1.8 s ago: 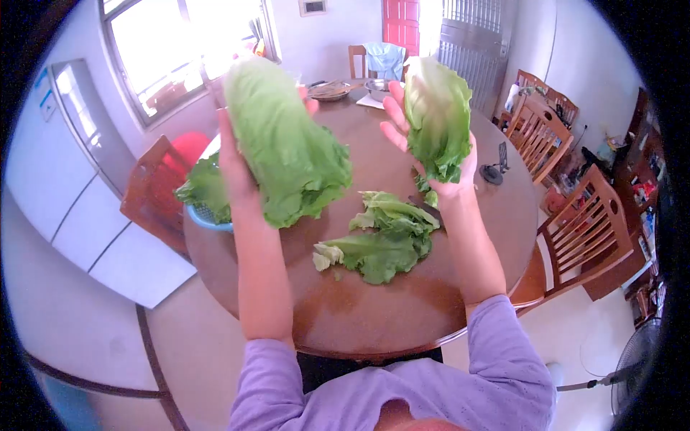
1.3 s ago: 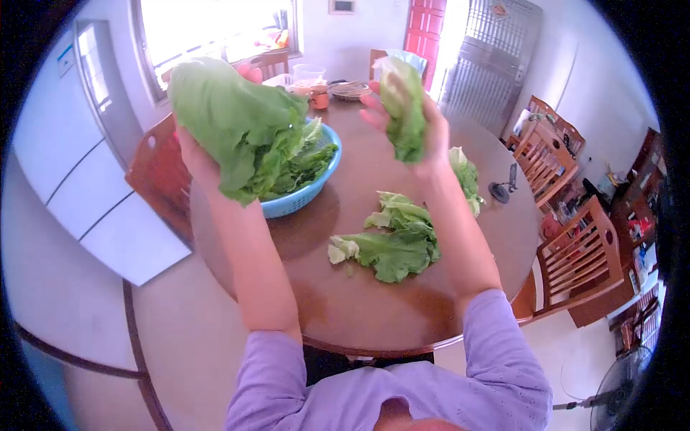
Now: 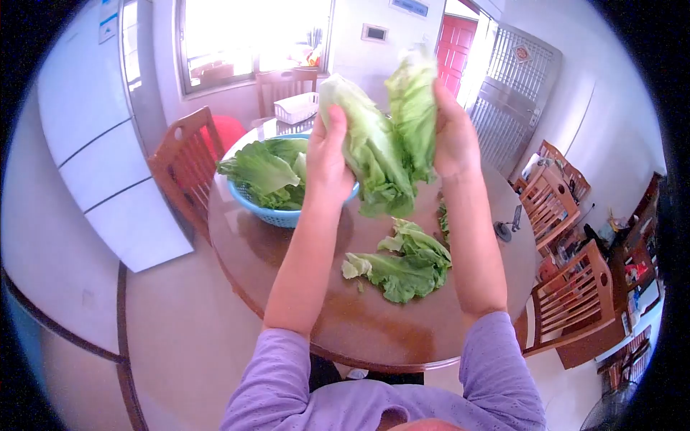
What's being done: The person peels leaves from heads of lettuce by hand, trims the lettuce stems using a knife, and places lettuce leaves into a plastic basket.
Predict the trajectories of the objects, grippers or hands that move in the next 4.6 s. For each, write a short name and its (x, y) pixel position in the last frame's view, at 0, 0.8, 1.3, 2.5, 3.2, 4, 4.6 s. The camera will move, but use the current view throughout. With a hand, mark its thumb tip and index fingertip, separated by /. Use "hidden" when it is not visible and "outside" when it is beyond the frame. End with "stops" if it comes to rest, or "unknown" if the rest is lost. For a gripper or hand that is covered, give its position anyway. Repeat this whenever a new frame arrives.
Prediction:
head of lettuce: (367, 145) (298, 137) (269, 132) (422, 170) (499, 176) (490, 176) (450, 156)
lettuce leaf: (415, 113) (454, 139) (329, 171) (313, 170) (313, 170) hidden hidden
lettuce leaf: hidden hidden hidden hidden (320, 150) (324, 170) (324, 170)
left hand: (333, 107)/(351, 97) (226, 109)/(256, 90) (195, 119)/(226, 94) (417, 134)/(412, 121) (309, 102)/(304, 93) (297, 148)/(299, 130) (445, 156)/(434, 136)
right hand: (437, 82)/(414, 78) (474, 124)/(450, 100) (329, 117)/(331, 107) (427, 191)/(443, 136) (522, 164)/(492, 134) (524, 166)/(491, 145) (449, 181)/(477, 140)

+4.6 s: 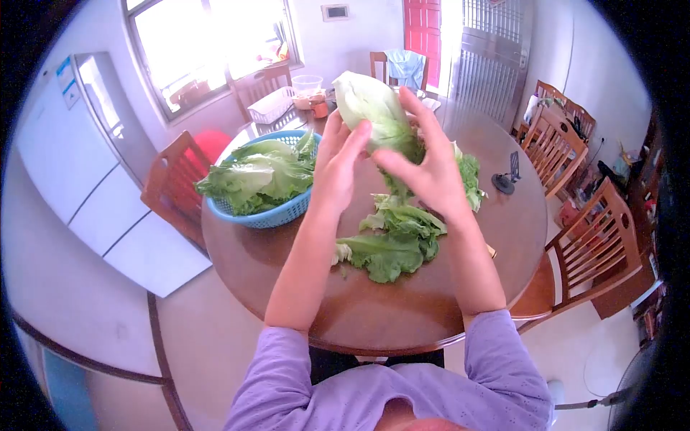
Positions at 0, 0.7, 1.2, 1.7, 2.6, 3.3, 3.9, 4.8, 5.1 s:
head of lettuce: (377, 121) (388, 151) (363, 159) (329, 150) (292, 144) (159, 201) (183, 164) (331, 118) (338, 128)
lettuce leaf: hidden hidden (428, 151) (437, 142) (458, 135) (346, 140) (285, 166) (242, 181) (242, 181)
left hand: (368, 123)/(361, 104) (396, 152)/(372, 110) (374, 139)/(364, 116) (286, 119)/(321, 109) (244, 113)/(279, 98) (123, 228)/(125, 186) (138, 169)/(156, 140) (293, 107)/(293, 93) (304, 110)/(305, 90)
right hand: (378, 149)/(405, 93) (413, 122)/(411, 114) (425, 121)/(422, 114) (448, 114)/(441, 110) (477, 110)/(458, 98) (351, 102)/(347, 106) (291, 134)/(299, 126) (367, 112)/(351, 109) (380, 124)/(372, 113)

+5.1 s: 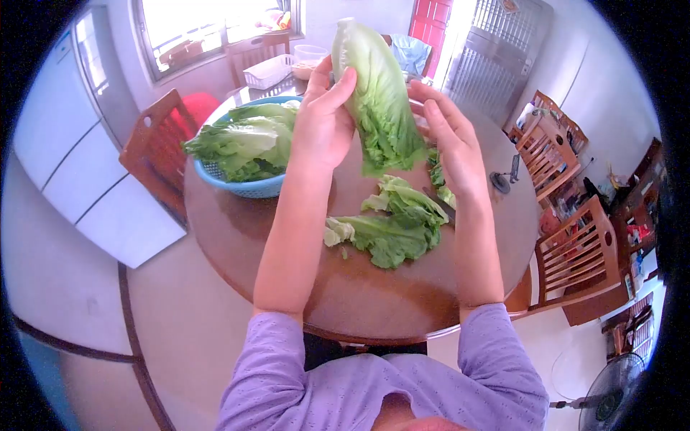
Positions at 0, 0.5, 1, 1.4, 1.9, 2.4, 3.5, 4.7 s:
head of lettuce: (377, 97) (413, 115) (386, 125) (371, 121) (374, 129) (349, 144) (354, 150) (278, 130)
lettuce leaf: hidden hidden hidden hidden (414, 138) (423, 142) (406, 154) (451, 159)
left hand: (347, 69)/(344, 50) (387, 89)/(388, 74) (373, 82)/(377, 76) (335, 66)/(353, 66) (364, 79)/(368, 80) (349, 78)/(356, 77) (358, 86)/(361, 80) (230, 80)/(254, 56)
right hand: (427, 102)/(413, 89) (439, 111)/(435, 100) (444, 111)/(436, 104) (402, 129)/(405, 94) (422, 123)/(415, 112) (427, 123)/(412, 113) (424, 115)/(405, 114) (469, 99)/(440, 92)

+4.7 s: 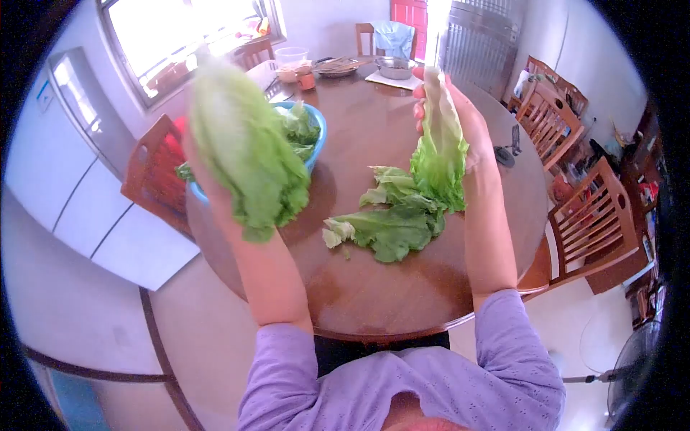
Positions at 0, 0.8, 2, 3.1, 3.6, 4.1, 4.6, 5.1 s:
head of lettuce: (246, 149) (145, 219) (376, 151) (396, 175) (393, 181) (389, 190) (397, 197) (361, 163)
lettuce leaf: (440, 142) (256, 140) stops
knife with a wooden handle: (451, 203) (451, 203) hidden (400, 168) (398, 170) (394, 167) (449, 127) (439, 157)
lettuce stem piece: hidden hidden hidden hidden hidden (414, 172) (459, 144) (446, 179)
left hand: (189, 112)/(209, 81) (107, 218)/(105, 175) (407, 139)/(383, 112) (407, 180)/(408, 146) (408, 195)/(406, 163) (408, 209)/(407, 177) (413, 211)/(422, 177) (343, 117)/(350, 103)
right hand: (445, 75)/(414, 74) (231, 122)/(241, 101) (508, 164)/(508, 139) (431, 209)/(456, 154) (427, 209)/(450, 153) (428, 203)/(439, 156) (471, 161)/(459, 142) (454, 173)/(467, 158)

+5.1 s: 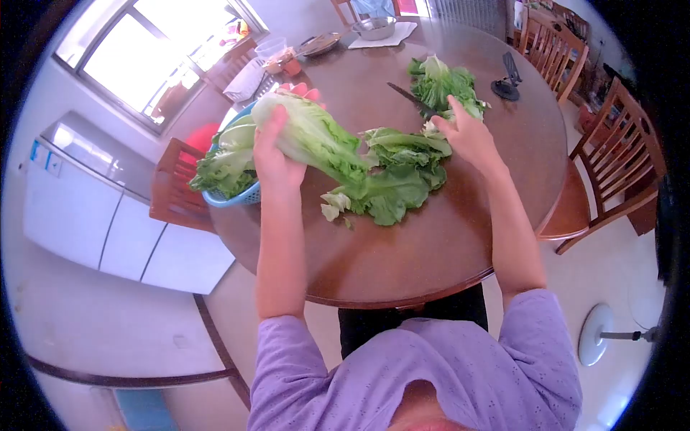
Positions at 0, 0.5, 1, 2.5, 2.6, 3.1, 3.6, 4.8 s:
head of lettuce: (313, 138) (313, 137) (308, 125) (326, 133) (324, 131) (311, 124) (312, 112) (325, 133)
lettuce leaf: hidden hidden hidden (205, 118) (211, 149) (242, 165) stops
knife with a wooden handle: (423, 106) (430, 120) hidden hidden hidden (359, 143) stops
left hand: (275, 106)/(288, 88) (266, 134)/(288, 117) (297, 125)/(280, 112) (309, 129)/(307, 115) (310, 131)/(306, 117) (301, 126)/(288, 114) (289, 123)/(288, 109) (298, 135)/(314, 115)
right hand: (437, 118)/(452, 99) (452, 141)/(454, 109) (336, 136)/(316, 92) (201, 116)/(200, 106) (203, 146)/(202, 136) (241, 103)/(228, 76) (308, 108)/(302, 85) (281, 61)/(289, 52)

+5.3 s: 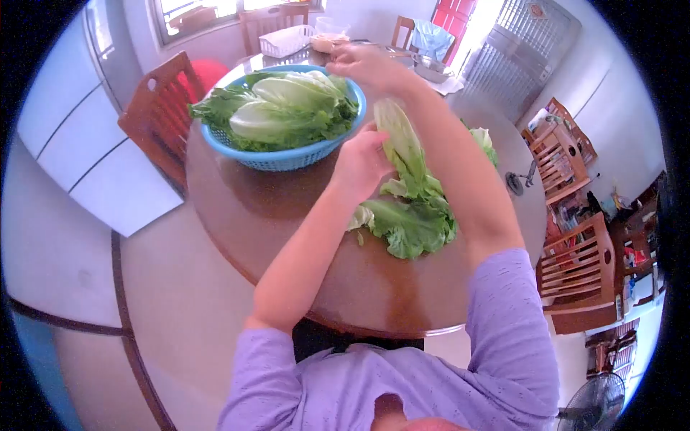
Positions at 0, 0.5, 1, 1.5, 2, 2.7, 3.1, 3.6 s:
head of lettuce: (401, 145) (408, 123) (411, 128) (395, 122) (410, 145) (407, 142) (405, 140) (414, 121)
lettuce leaf: hidden hidden hidden (434, 123) (433, 61) (238, 52) (282, 89) (282, 89)
left hand: (381, 131)/(394, 120) (392, 123)/(386, 112) (390, 126)/(392, 102) (389, 126)/(394, 118) (387, 134)/(398, 131) (381, 131)/(393, 129) (383, 130)/(389, 122) (392, 124)/(388, 117)
right hand: (325, 72)/(329, 59) (416, 145)/(424, 104) (437, 127)/(425, 113) (465, 119)/(451, 108) (452, 52)/(442, 42) (246, 50)/(235, 46) (312, 22)/(306, 1) (421, 144)/(426, 106)

